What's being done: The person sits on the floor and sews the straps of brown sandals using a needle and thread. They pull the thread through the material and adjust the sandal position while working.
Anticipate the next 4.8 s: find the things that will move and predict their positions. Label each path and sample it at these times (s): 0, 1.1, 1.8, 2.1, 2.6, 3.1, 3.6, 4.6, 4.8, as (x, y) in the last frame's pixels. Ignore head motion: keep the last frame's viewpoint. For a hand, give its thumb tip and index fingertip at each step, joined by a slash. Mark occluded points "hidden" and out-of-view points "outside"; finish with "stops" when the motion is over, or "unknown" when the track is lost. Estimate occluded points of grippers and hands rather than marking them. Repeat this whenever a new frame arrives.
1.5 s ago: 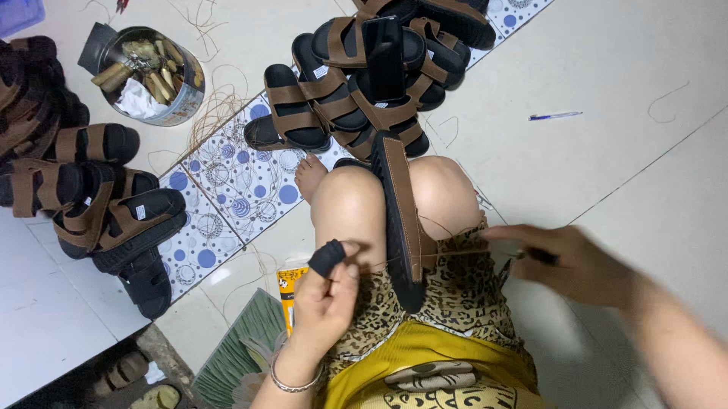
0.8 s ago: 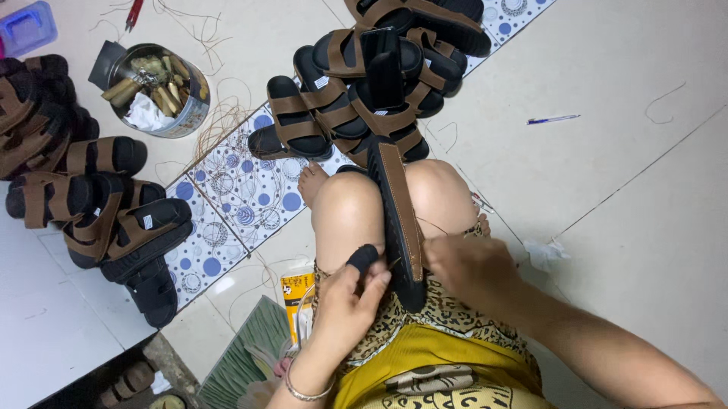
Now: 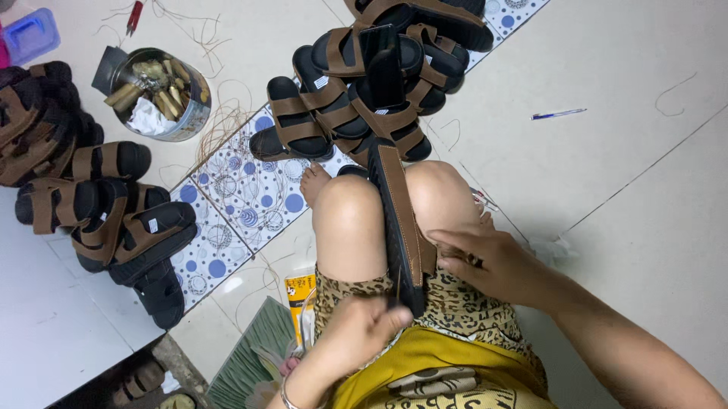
brown sandal with black sole: (402, 229) (400, 224) (397, 221) (396, 217) (394, 213) (399, 222) (402, 221) (396, 229) (395, 219)
wooden-handled sewing awl: (464, 257) (543, 192) (442, 261) (427, 260) (423, 251) (431, 252) (430, 254) (469, 261) (458, 258)
brown sewing thread: (394, 295) (397, 270) (393, 269) (393, 269) (393, 262) (393, 255) (399, 257) (461, 238) (458, 234)
left hand: (408, 311)/(380, 334) (285, 267)/(289, 281) (408, 289)/(394, 226) (414, 285)/(395, 227) (414, 279)/(395, 225) (383, 281)/(382, 286) (400, 275)/(392, 266) (442, 301)/(382, 241) (434, 293)/(396, 279)
right hand: (445, 264)/(431, 235) (525, 194)/(528, 159) (450, 265)/(421, 253) (462, 269)/(425, 254) (429, 257)/(410, 242) (426, 262)/(413, 235) (441, 264)/(421, 246) (435, 262)/(433, 266) (428, 261)/(429, 261)

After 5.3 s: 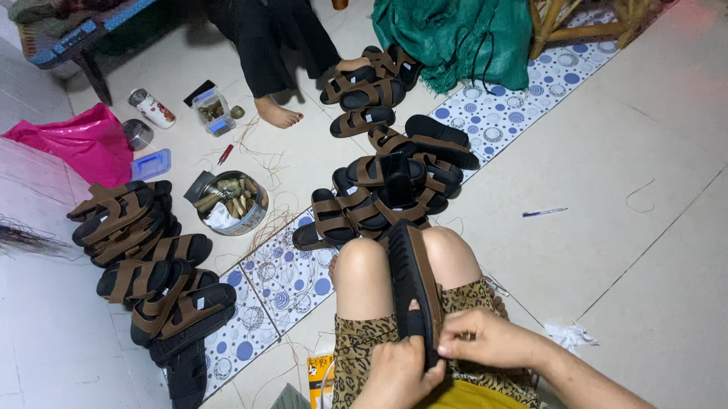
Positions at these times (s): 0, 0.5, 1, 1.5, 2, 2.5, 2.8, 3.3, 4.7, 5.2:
brown sandal with black sole: (415, 295) (413, 295) (416, 316) (423, 328) (418, 317) (418, 317) (418, 317) (427, 321) (434, 324) (437, 328)
wooden-handled sewing awl: (466, 336) (519, 308) (561, 286) (596, 267) (564, 278) (527, 290) (502, 298) hidden (472, 347) (472, 358)
brown sewing thread: hidden hidden hidden hidden (419, 341) (425, 348) (437, 351) (416, 350) (408, 344) (412, 354)
left hand: (440, 359)/(410, 316) (438, 361)/(410, 339) (442, 386)/(404, 335) (418, 401)/outside (349, 297)/(357, 284) (327, 308)/(339, 310) (306, 327)/(311, 329) (312, 321)/(312, 314) (354, 335)/(343, 340) (314, 325)/(310, 322)
right hand: (439, 346)/(448, 351) (441, 326)/(436, 314) (441, 342)/(438, 337) (575, 266)/(577, 265) (459, 360)/(456, 360) (437, 310)/(450, 340) (473, 295)/(467, 298) (441, 343)/(442, 320) (452, 342)/(451, 320) (452, 350)/(454, 327)

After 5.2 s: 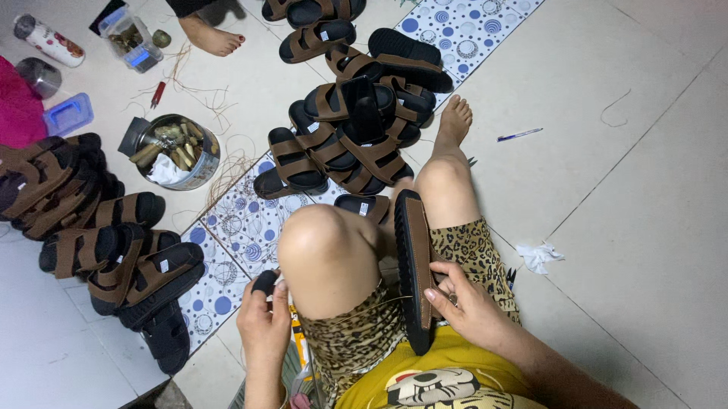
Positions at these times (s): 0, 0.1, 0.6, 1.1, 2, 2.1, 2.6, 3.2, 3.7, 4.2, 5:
brown sandal with black sole: (414, 272) (417, 272) (443, 270) (435, 266) (444, 265) (443, 264) (445, 261) stops
wooden-handled sewing awl: (450, 298) (454, 299) (480, 306) hidden hidden hidden (474, 305) (468, 299) (464, 294) (520, 298) (478, 299)
brown sewing thread: (389, 300) (392, 300) (429, 295) hidden hidden hidden (427, 294) (428, 292) (428, 290) (461, 292) (437, 298)
left hand: (282, 285)/(278, 281) (293, 284)/(290, 281) (388, 273)/(378, 269) (441, 314)/(423, 254) (440, 317)/(425, 258) (441, 317)/(426, 256) (442, 318)/(431, 257) (440, 318)/(427, 262) (420, 295)/(423, 290) (406, 269)/(405, 250) (421, 296)/(424, 304)
right hand: (431, 293)/(431, 268) (434, 294)/(435, 269) (458, 297)/(460, 272) (449, 281)/(450, 265) (517, 279)/(516, 240) (500, 294)/(482, 262) (483, 308)/(457, 291) (447, 296)/(451, 290) (455, 305)/(452, 278) (508, 311)/(485, 291) (449, 304)/(436, 296)

